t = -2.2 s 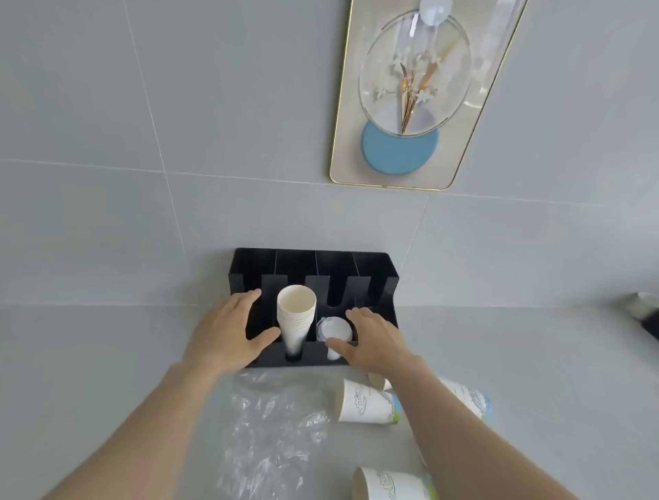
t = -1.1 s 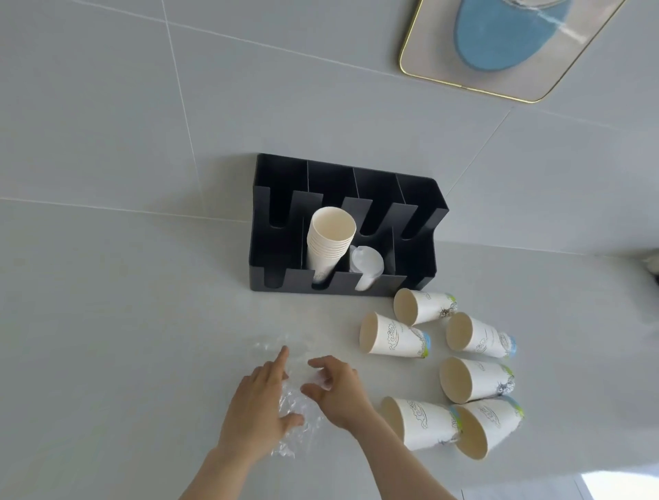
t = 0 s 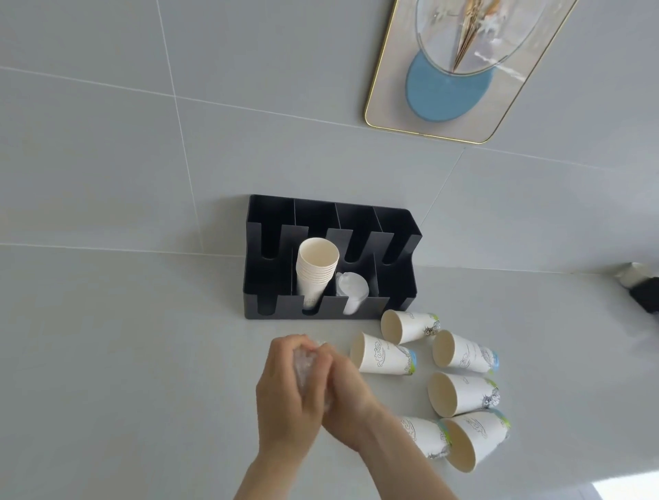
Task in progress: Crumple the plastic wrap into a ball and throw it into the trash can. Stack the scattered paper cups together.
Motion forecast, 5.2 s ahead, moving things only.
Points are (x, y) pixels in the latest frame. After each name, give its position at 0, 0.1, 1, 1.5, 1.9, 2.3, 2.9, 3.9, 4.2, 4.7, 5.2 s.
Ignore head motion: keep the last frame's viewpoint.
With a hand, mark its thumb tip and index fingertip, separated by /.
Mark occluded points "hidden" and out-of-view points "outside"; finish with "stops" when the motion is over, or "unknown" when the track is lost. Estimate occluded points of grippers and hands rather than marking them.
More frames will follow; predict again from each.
clear plastic wrap: (307, 371) (303, 362) (346, 352) (368, 347) (337, 371) (239, 468) outside outside hidden hidden hidden
printed white paper cup: (425, 437) (425, 437) (425, 437) (425, 437) (425, 437) (425, 437) (425, 437) (425, 437) (425, 437) (425, 437) (480, 457)
printed white paper cup: (476, 438) (476, 438) (476, 438) (476, 438) (476, 438) (476, 438) (476, 438) (476, 438) (476, 438) (476, 438) (564, 458)
left hand: (324, 353)/(313, 346) (297, 328)/(296, 342) (319, 358)/(324, 318) (375, 359)/(363, 323) (330, 384)/(314, 372) (230, 490)/(203, 472) outside outside outside outside/(151, 471) (400, 465)/(376, 394)
right hand: (309, 349)/(295, 361) (319, 340)/(277, 352) (309, 346)/(294, 363) (362, 300)/(329, 340) (340, 374)/(333, 344) (237, 465)/(234, 425) outside outside outside outside/(243, 445) (465, 476)/(458, 406)

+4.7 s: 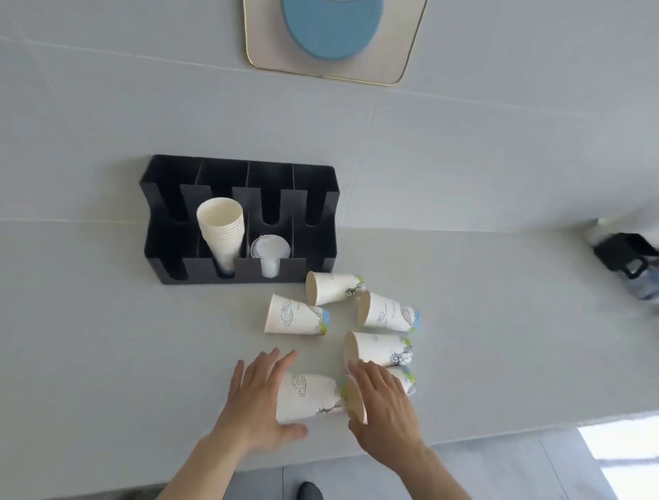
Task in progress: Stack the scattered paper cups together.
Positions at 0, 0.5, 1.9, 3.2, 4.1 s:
printed white paper cup: (309, 398) (494, 447) (560, 483) (564, 479) (553, 473)
printed white paper cup: (386, 390) outside (569, 479) hidden hidden
printed white paper cup: (378, 349) (378, 349) (577, 499) (510, 463) hidden
printed white paper cup: (387, 312) (387, 312) (387, 312) (387, 312) (522, 441)
left hand: (309, 431)/(293, 350) (481, 471)/(478, 399) outside/(565, 448) outside/(572, 444) (570, 497)/(566, 425)
right hand: (353, 427)/(352, 373) outside/(567, 463) outside/(584, 458) (570, 457)/(591, 407) (589, 481)/(600, 420)

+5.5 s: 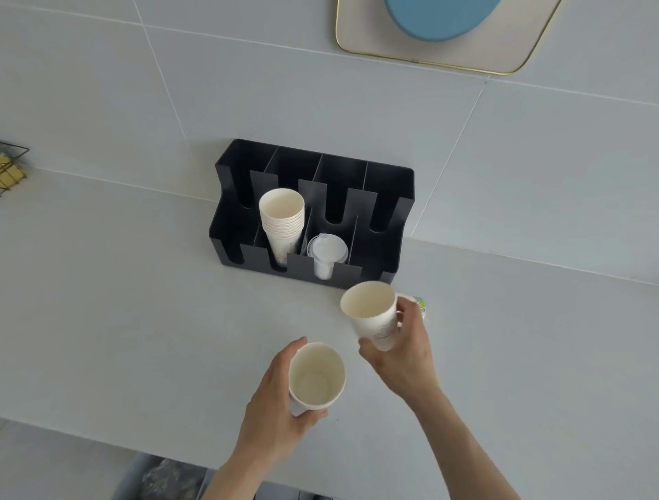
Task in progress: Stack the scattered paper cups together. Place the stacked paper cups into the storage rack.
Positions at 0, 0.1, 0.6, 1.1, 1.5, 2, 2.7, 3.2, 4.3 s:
printed white paper cup: (312, 388) (295, 382) (283, 385) (298, 377) (297, 383) (315, 371) (279, 382) (306, 380) (315, 437)
printed white paper cup: (316, 375) (298, 371) hidden hidden hidden hidden hidden hidden hidden
printed white paper cup: (373, 313) (361, 303) (278, 332) (306, 353) (300, 372) (319, 359) hidden hidden hidden
printed white paper cup: (414, 306) (414, 306) (414, 306) (414, 306) (414, 306) (390, 310) (288, 313) (318, 343) (346, 410)
left hand: (329, 412)/(302, 342) (312, 406)/(284, 339) (298, 387)/(279, 343) (317, 389)/(293, 327) (316, 413)/(287, 344) (332, 402)/(309, 335) (301, 387)/(283, 333) (318, 403)/(292, 340) (290, 382)/(298, 403)
right hand: (361, 345)/(389, 304) (348, 338)/(385, 286) (271, 373)/(306, 294) (298, 377)/(315, 312) (340, 332)/(349, 301) (370, 337)/(364, 291) (282, 382)/(296, 308) (302, 381)/(319, 318) (347, 398)/(344, 414)

